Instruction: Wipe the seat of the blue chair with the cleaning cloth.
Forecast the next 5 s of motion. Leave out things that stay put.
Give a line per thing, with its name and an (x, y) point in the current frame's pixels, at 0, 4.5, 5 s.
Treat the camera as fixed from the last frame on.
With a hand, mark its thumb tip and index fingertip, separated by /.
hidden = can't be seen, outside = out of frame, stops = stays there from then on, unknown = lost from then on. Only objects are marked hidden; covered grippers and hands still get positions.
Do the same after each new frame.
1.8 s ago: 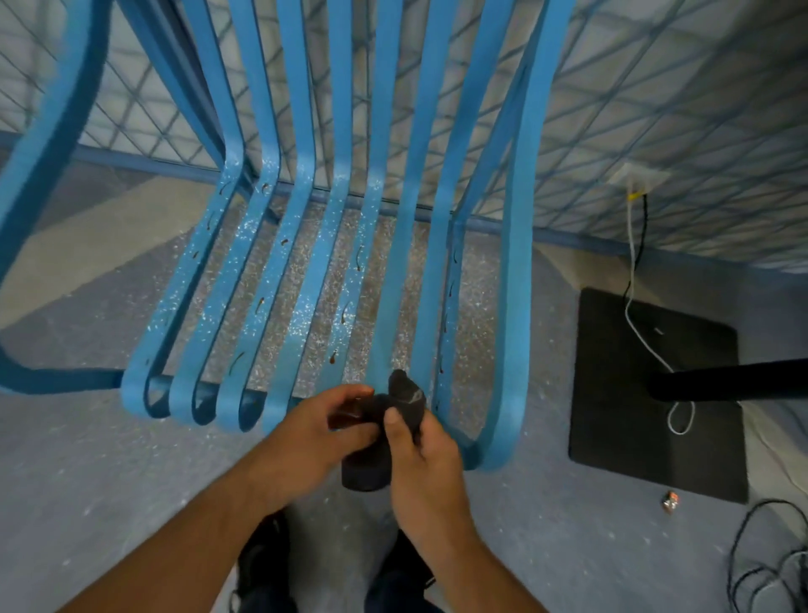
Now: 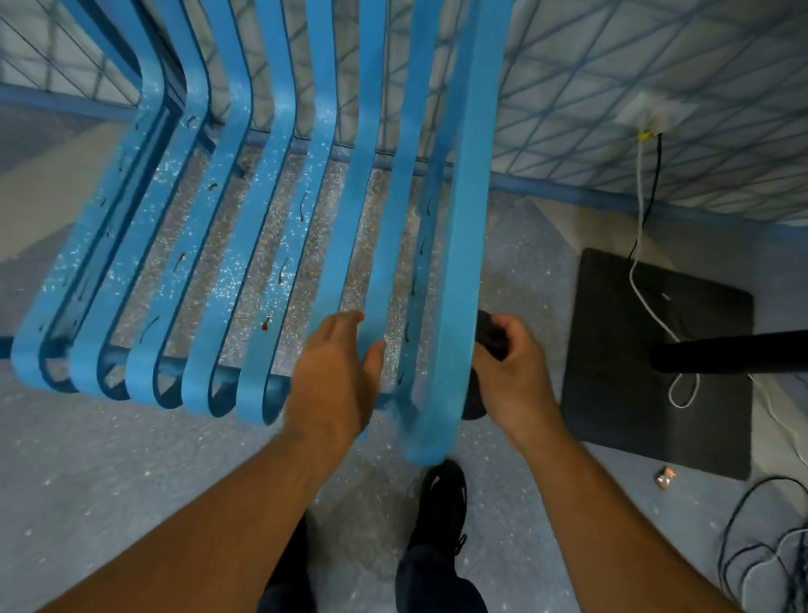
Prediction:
left hand: (378, 339)/(357, 311) (389, 290)/(366, 273) (395, 238)/(373, 220)

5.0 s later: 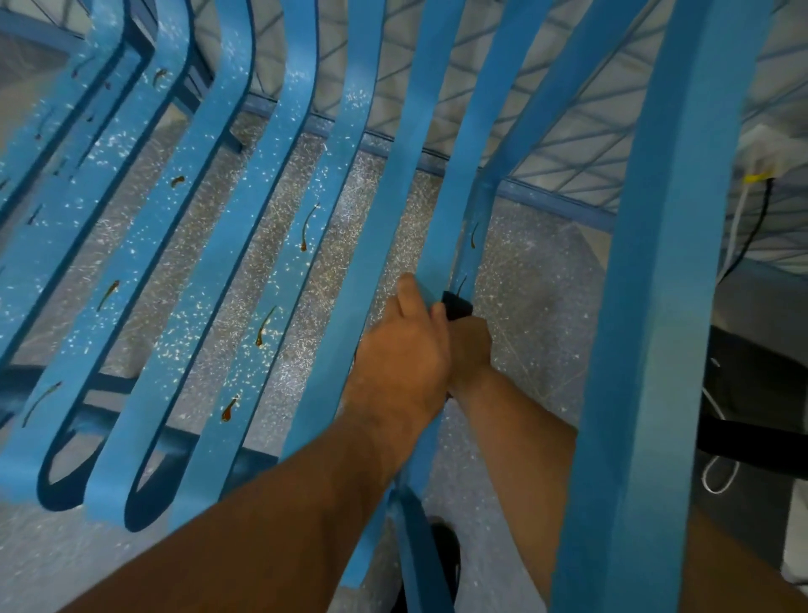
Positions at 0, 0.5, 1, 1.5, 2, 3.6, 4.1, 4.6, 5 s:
dark grey cleaning cloth: hidden (463, 286) (464, 281) (474, 247) (482, 205) hidden hidden (486, 544) hidden
left hand: (436, 295)/(405, 259) (442, 297)/(411, 261) (445, 295)/(411, 255) (449, 296)/(413, 255) (451, 297)/(415, 256) (448, 290)/(412, 250) (442, 297)/(412, 263) (404, 369)/(394, 347) unknown

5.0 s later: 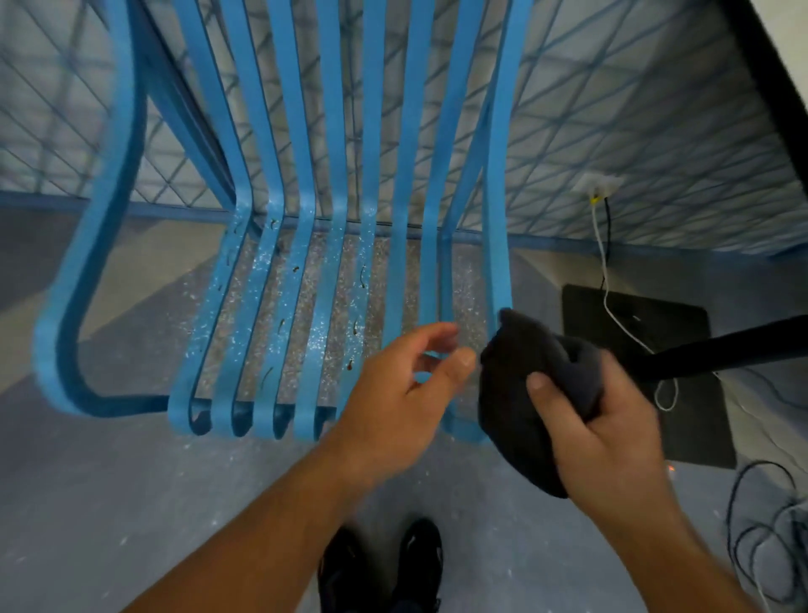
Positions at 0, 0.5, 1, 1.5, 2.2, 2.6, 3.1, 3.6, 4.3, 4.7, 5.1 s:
dark grey cleaning cloth: (530, 394) (416, 447) (336, 431) (330, 401) (334, 388) (345, 367) (340, 363) (346, 350) (348, 324) (352, 333) (359, 316)
left hand: (474, 350)/(469, 325) (400, 400)/(407, 378) (309, 411)/(308, 414) (302, 381)/(302, 381) (291, 371)/(290, 366) (286, 362)/(284, 356) (271, 349)/(266, 338) (251, 318)/(226, 295) (249, 325)/(238, 329) (253, 326)/(242, 325) (255, 323)/(243, 321)
right hand: (527, 377)/(536, 359) (401, 420)/(414, 361) (368, 445)/(360, 431) (345, 386)/(377, 359) (335, 368)/(359, 378) (334, 364)/(371, 350) (345, 341)/(356, 368) (340, 334)/(363, 349) (347, 302)/(366, 325) (342, 325)/(370, 328) (338, 328)/(372, 311)

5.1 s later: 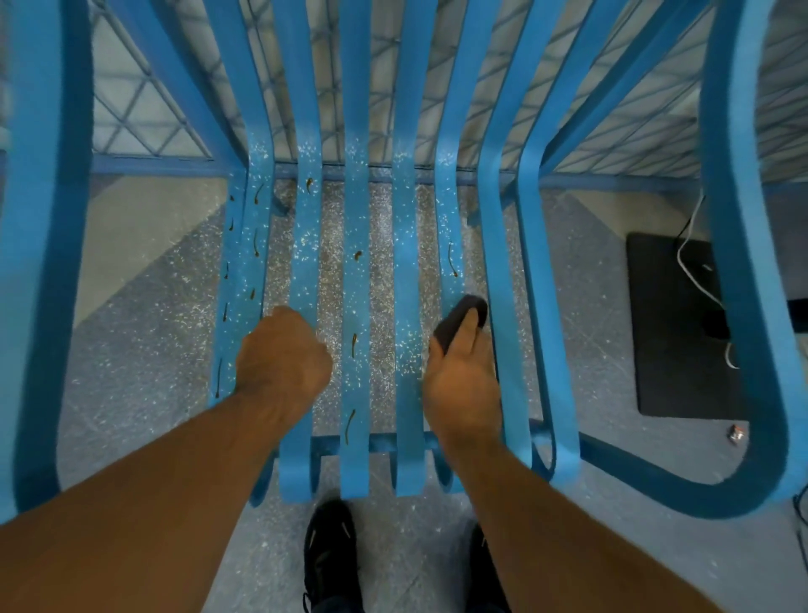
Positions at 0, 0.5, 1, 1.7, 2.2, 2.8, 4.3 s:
dark grey cleaning cloth: (460, 321) (438, 266) (442, 301) (441, 283) (445, 288) (448, 276) (434, 183)
left hand: (314, 343)/(297, 344) (317, 337)/(294, 335) (313, 274)/(304, 278) (317, 276)/(306, 278) (313, 279)/(311, 280) (312, 276)/(312, 278) (315, 240)/(313, 242)
right hand: (434, 341)/(475, 310) (434, 241)/(452, 265) (433, 283)/(458, 295) (432, 260)/(455, 278) (433, 283)/(465, 275) (433, 279)/(469, 257) (425, 162)/(447, 182)

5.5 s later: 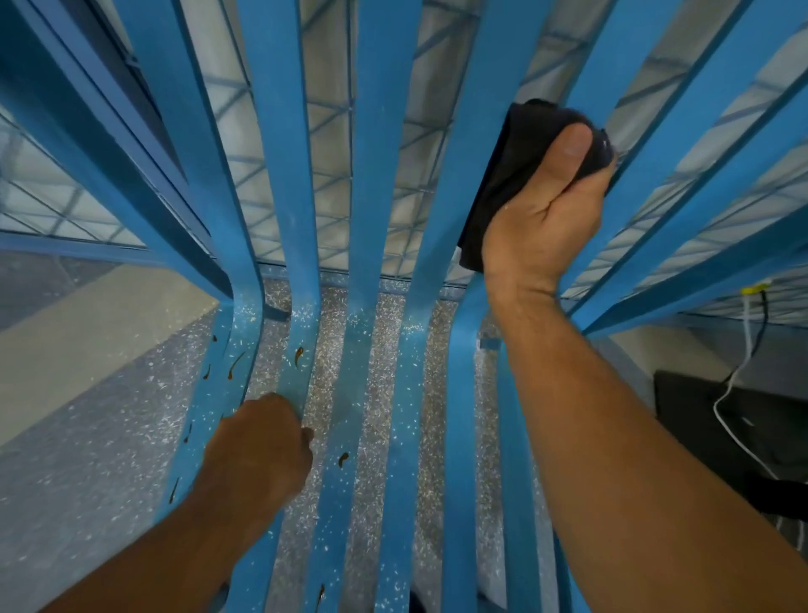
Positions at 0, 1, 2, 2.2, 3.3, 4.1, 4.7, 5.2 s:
dark grey cleaning cloth: (524, 167) (446, 475) (443, 441) (441, 388) outside outside outside outside
left hand: (312, 420)/(290, 430) (295, 431)/(287, 435) (293, 432)/(282, 440) (292, 437)/(282, 448) outside outside outside outside
right hand: (576, 141)/(558, 145) (432, 468)/(459, 465) (433, 415)/(455, 431) (436, 346)/(453, 375) outside outside outside outside/(520, 586)

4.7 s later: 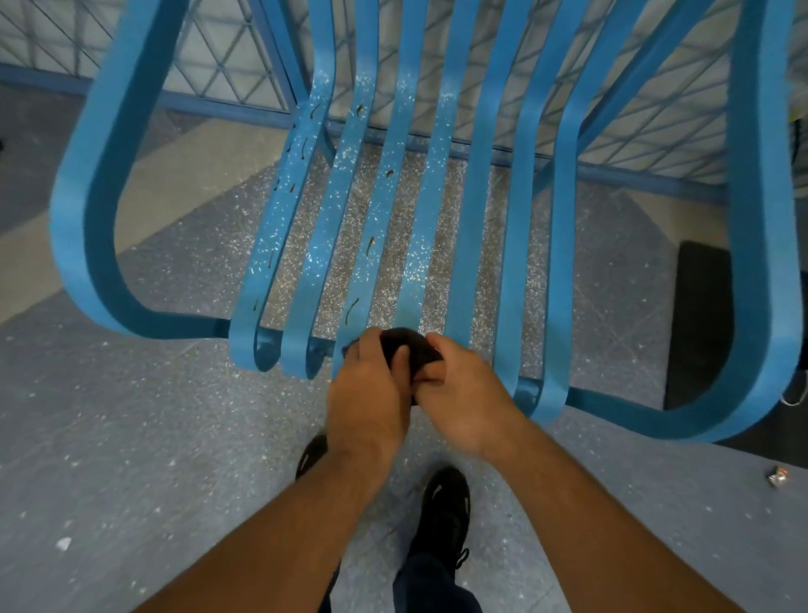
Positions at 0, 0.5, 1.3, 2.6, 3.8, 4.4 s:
dark grey cleaning cloth: (410, 351) (424, 331) (433, 275) (436, 241) (433, 233) (443, 184)
left hand: (404, 343)/(387, 330) (430, 316)/(380, 284) (437, 258)/(412, 279) (444, 227)/(421, 239) (449, 222)/(422, 231) (455, 174)/(428, 184)
right hand: (417, 388)/(409, 346) (484, 273)/(511, 250) (481, 262)/(518, 239) (472, 179)/(528, 159) (484, 173)/(526, 158) (490, 172)/(526, 157)

